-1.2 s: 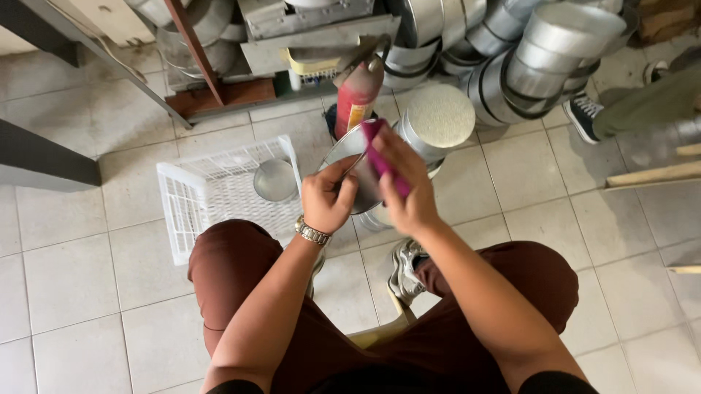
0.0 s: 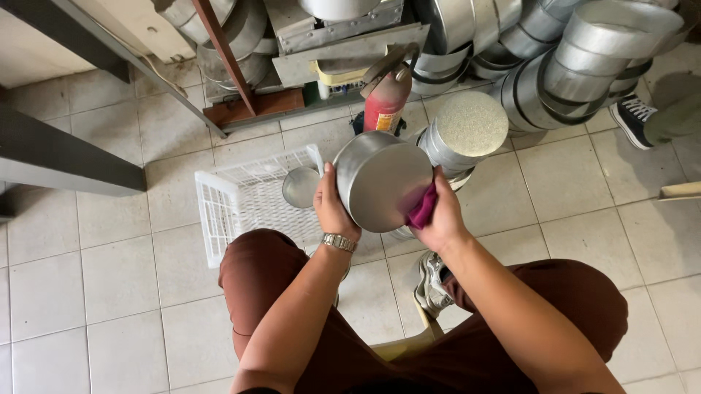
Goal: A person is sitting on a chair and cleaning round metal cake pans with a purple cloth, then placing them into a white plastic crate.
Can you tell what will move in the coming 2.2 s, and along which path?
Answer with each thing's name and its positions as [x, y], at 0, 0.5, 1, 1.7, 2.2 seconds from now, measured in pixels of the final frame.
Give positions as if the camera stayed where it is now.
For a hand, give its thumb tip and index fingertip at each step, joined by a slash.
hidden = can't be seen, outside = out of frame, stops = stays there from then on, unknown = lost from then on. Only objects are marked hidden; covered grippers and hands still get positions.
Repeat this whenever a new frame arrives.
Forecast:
round metal cake pan: [384, 182] [402, 163] [409, 190] [389, 182] [392, 239]
purple cloth: [423, 207] [458, 191] [445, 164] [422, 179] [418, 271]
left hand: [332, 170]/[342, 187] [360, 168]/[386, 156] [384, 160]/[381, 181] [345, 169]/[359, 192] [361, 235]/[380, 241]
right hand: [439, 166]/[416, 179] [466, 148]/[442, 145] [438, 146]/[425, 147] [405, 215]/[423, 172] [409, 299]/[413, 249]

